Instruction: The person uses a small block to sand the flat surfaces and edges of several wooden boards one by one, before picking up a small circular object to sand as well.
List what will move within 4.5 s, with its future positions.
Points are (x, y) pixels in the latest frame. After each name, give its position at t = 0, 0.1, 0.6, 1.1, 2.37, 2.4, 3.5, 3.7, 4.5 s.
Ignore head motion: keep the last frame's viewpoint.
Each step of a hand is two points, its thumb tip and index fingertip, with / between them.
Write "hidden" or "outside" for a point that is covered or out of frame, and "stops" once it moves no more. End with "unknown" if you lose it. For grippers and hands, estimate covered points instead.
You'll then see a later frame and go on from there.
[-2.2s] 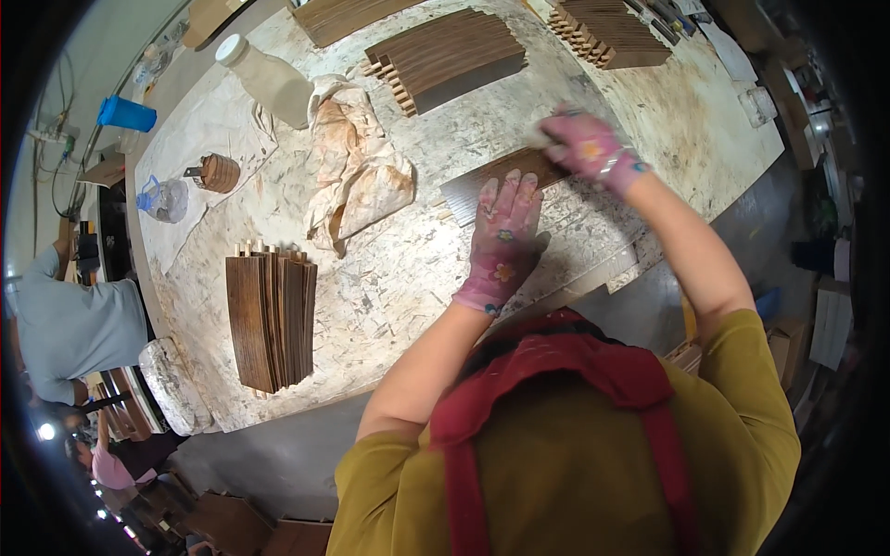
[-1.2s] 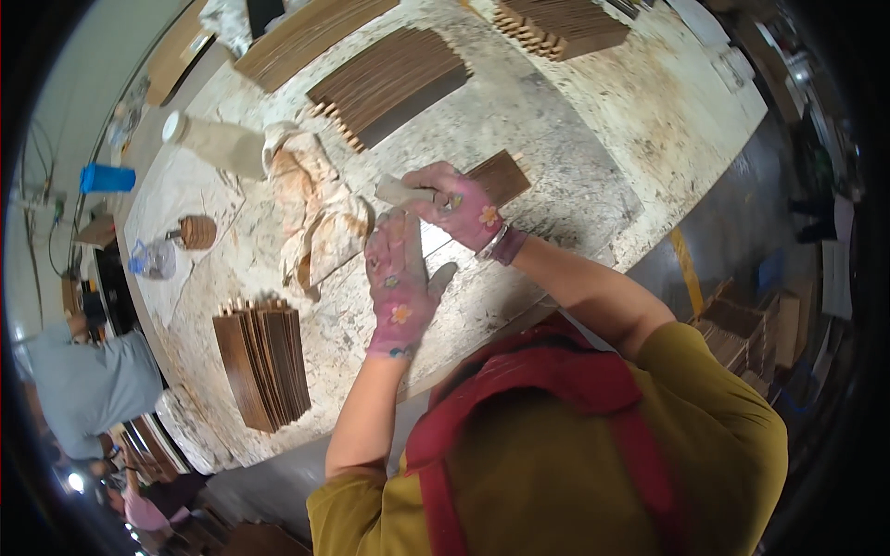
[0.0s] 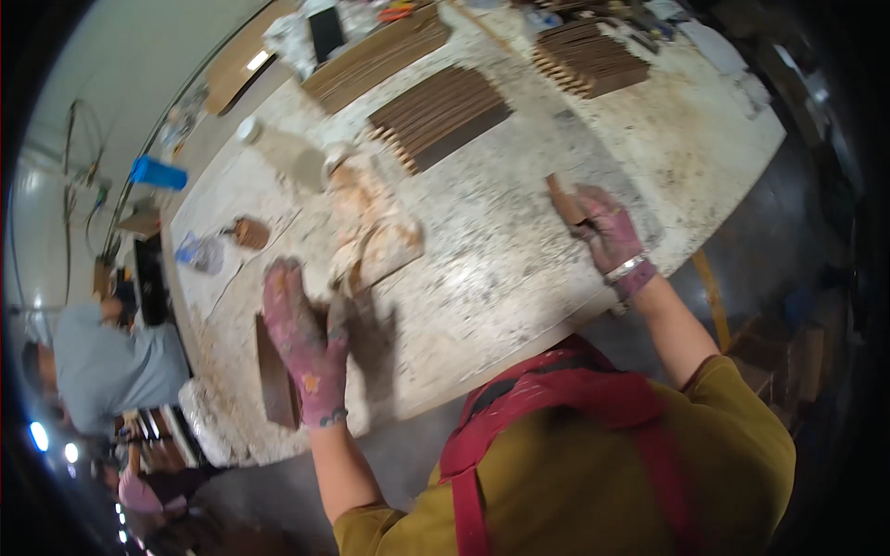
small sanding block: (563, 200) (558, 203) (575, 201) (575, 218) (597, 203) (596, 205) (521, 226) (475, 274) (591, 166)
brown wooden board: hidden hidden (474, 159) (477, 153) (533, 219) (535, 222) (512, 241) (522, 225) (526, 224)
left hand: (339, 306)/(297, 267) (390, 241)/(361, 189) (468, 193)/(451, 156) (463, 184)/(449, 148) (513, 238)/(506, 190) (525, 244)/(516, 195) (562, 277)/(554, 234) (559, 272)/(552, 244) (543, 258)/(535, 207)
right hand: (578, 197)/(569, 188) (575, 201)/(561, 196) (591, 199)/(577, 195) (587, 219)/(573, 213) (594, 212)/(582, 201) (603, 209)/(590, 200) (538, 239)/(524, 219) (498, 272)/(479, 268) (596, 167)/(596, 155)

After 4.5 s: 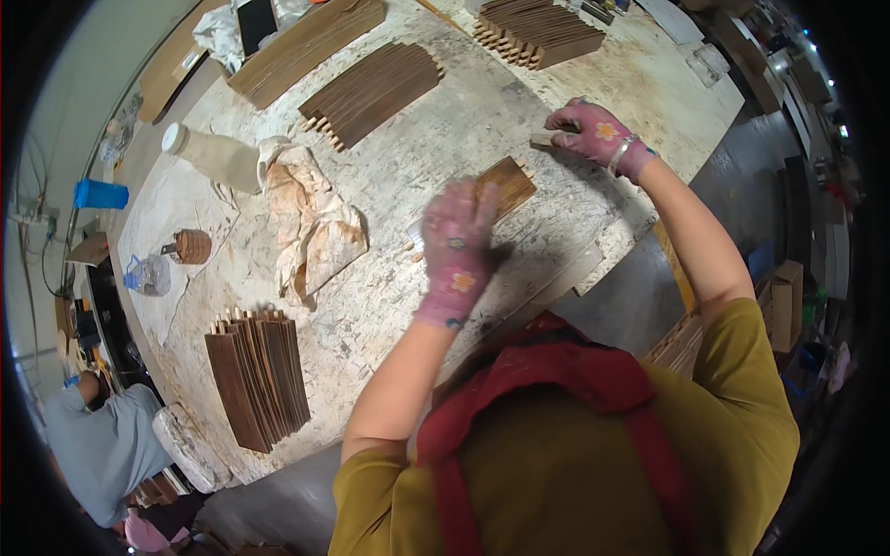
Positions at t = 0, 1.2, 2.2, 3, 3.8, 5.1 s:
small sanding block: (547, 140) (546, 207) (453, 229) (559, 140) (530, 165) (527, 166)
brown wooden board: (480, 204) (480, 201) (461, 209) (467, 207) (231, 369) (227, 393)
brown wooden board with tabs: hidden hidden hidden (509, 208) (509, 208) (474, 210)
left hand: (499, 239)/(489, 186) (486, 224)/(472, 179) (516, 236)/(513, 206) (472, 215)/(482, 178) (266, 381)/(214, 363) (467, 244)/(456, 204)
right hand: (553, 141)/(552, 128) (547, 213)/(545, 194) (480, 235)/(457, 221) (565, 148)/(557, 122) (543, 173)/(537, 141) (533, 163)/(529, 154)

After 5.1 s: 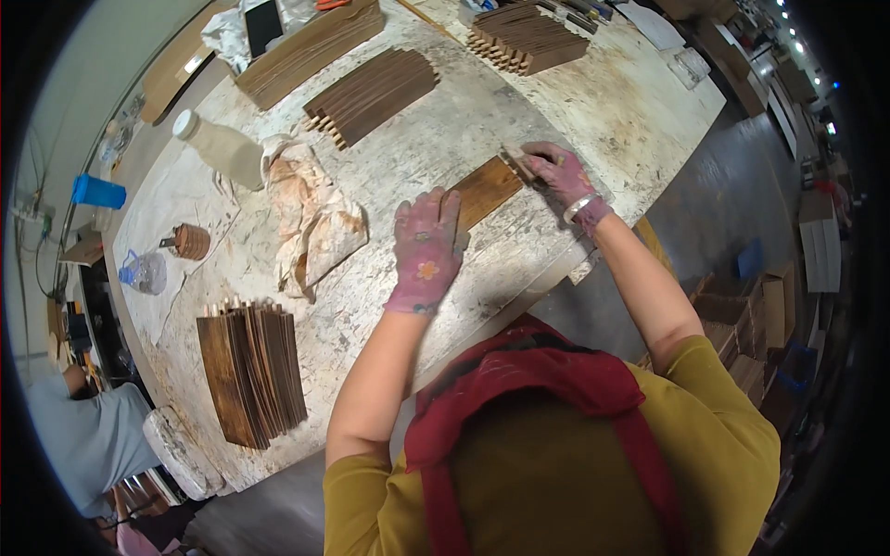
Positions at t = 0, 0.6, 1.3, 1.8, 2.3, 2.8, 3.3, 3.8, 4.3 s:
small sanding block: (519, 163) (532, 175) (502, 147) (404, 184) (531, 135) (503, 166) (437, 246) (529, 143) (417, 231)
brown wooden board with tabs: (470, 202) (472, 199) (463, 206) (459, 211) (453, 192) (448, 195) (449, 194) (448, 198) (453, 211)
left hand: (463, 235)/(453, 196) (472, 231)/(471, 197) (516, 257)/(499, 214) (510, 255)/(499, 218) (437, 193)/(427, 178) (439, 213)/(433, 173) (435, 207)/(431, 170) (436, 202)/(435, 172) (526, 261)/(510, 218)
right hand: (524, 159)/(520, 152) (540, 184)/(536, 167) (507, 157)/(502, 146) (417, 191)/(404, 183) (537, 130)/(529, 124) (510, 172)/(506, 156) (445, 242)/(443, 245) (535, 153)/(529, 128) (437, 239)/(418, 228)

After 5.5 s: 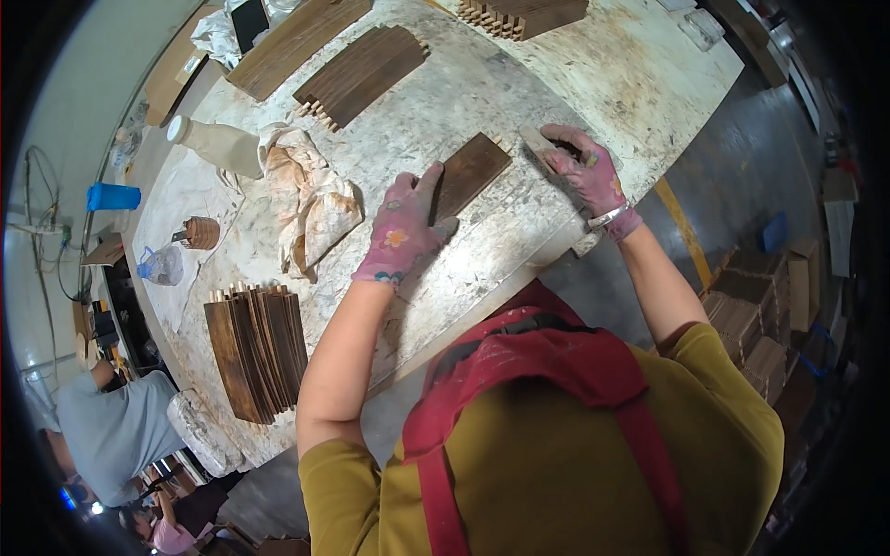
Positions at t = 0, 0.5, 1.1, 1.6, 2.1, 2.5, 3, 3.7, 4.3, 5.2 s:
small sanding block: (538, 149) (479, 228) (511, 114) (477, 144) (498, 173) (510, 160) (526, 147) (548, 140) (511, 160) (471, 178)
brown wooden board with tabs: (459, 183) (460, 208) (427, 213) (209, 361) (224, 367) stops
brown wooden board: hidden hidden hidden hidden hidden hidden hidden (444, 154) (476, 204) (461, 212)
stack of dark wooden boards: (359, 76) (359, 76) (359, 76) (359, 76) (359, 76) (361, 69) (388, 98) (398, 114) stops
left hand: (453, 222)/(433, 168) (439, 221)/(432, 196) (404, 234)/(423, 216) (233, 401)/(202, 370) (262, 372)/(207, 353) (380, 117)/(340, 67) (395, 128)/(368, 75) (458, 184)/(440, 140) (481, 229)/(476, 186) (517, 256)/(500, 216)
right hand: (548, 153)/(543, 132) (490, 248)/(473, 218) (515, 122)/(511, 98) (494, 145)/(480, 122) (508, 170)/(500, 150) (534, 152)/(517, 146) (548, 141)/(530, 134) (570, 135)/(554, 132) (518, 167)/(516, 154) (485, 185)/(475, 171)

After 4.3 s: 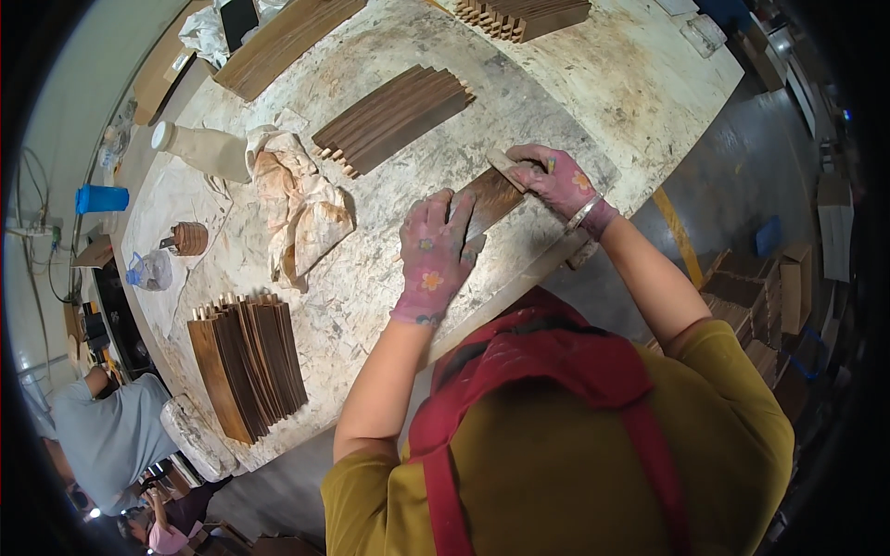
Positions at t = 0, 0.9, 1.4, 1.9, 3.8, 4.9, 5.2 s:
small sanding block: (506, 167) (465, 186) (413, 264) (536, 125) (531, 163) (520, 150) (479, 174)
brown wooden board: (470, 213) (452, 222) (468, 214) (464, 214) (454, 213) (417, 197) (413, 264)
left hand: (475, 238)/(470, 194) (510, 266)/(494, 226) (518, 280)/(503, 241) (458, 245)/(448, 200) (457, 230)/(452, 193) (442, 205)/(414, 170) (425, 286)/(393, 227)
right hand: (513, 175)/(511, 160) (480, 194)/(469, 179) (427, 261)/(412, 259) (541, 125)/(532, 108) (542, 170)/(529, 147) (533, 153)/(518, 123) (498, 177)/(480, 142)

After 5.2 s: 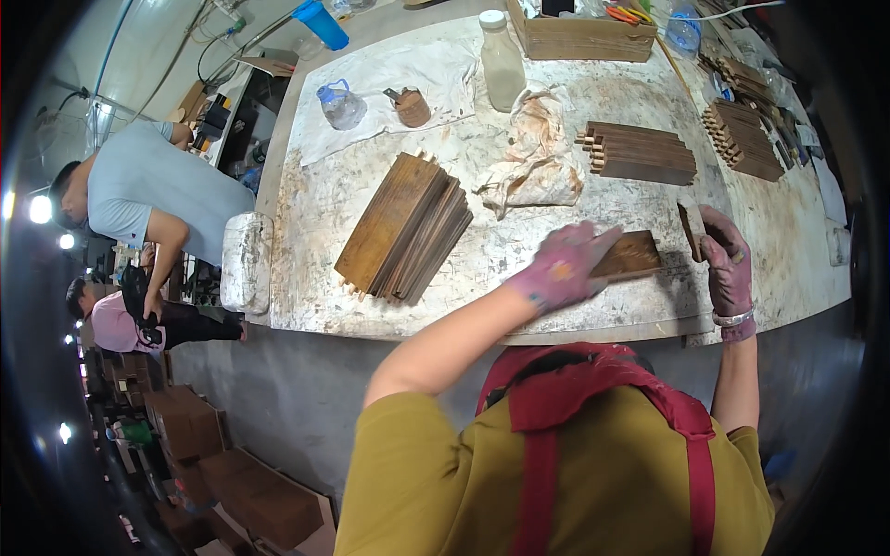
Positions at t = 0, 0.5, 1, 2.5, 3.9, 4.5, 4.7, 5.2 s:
small sanding block: (691, 231) (677, 221) (718, 249) (645, 216) (697, 239) (676, 232) (693, 290) (635, 280)
brown wooden board: (609, 259) (391, 205) stops
dark wooden board: hidden hidden (659, 180) (632, 235) (644, 249) stops
left hand: (601, 281)/(607, 224) (408, 233)/(381, 171) (625, 230)/(642, 188) (638, 297)/(651, 258) (651, 271)/(650, 214) (626, 274)/(650, 241) (630, 264)/(643, 228) (625, 252)/(638, 224)
right hand: (706, 240)/(700, 213) (700, 223)/(683, 208) (720, 261)/(718, 248) (647, 225)/(650, 222) (709, 238)/(702, 229) (683, 241)/(686, 231) (693, 295)/(697, 280) (648, 289)/(639, 274)

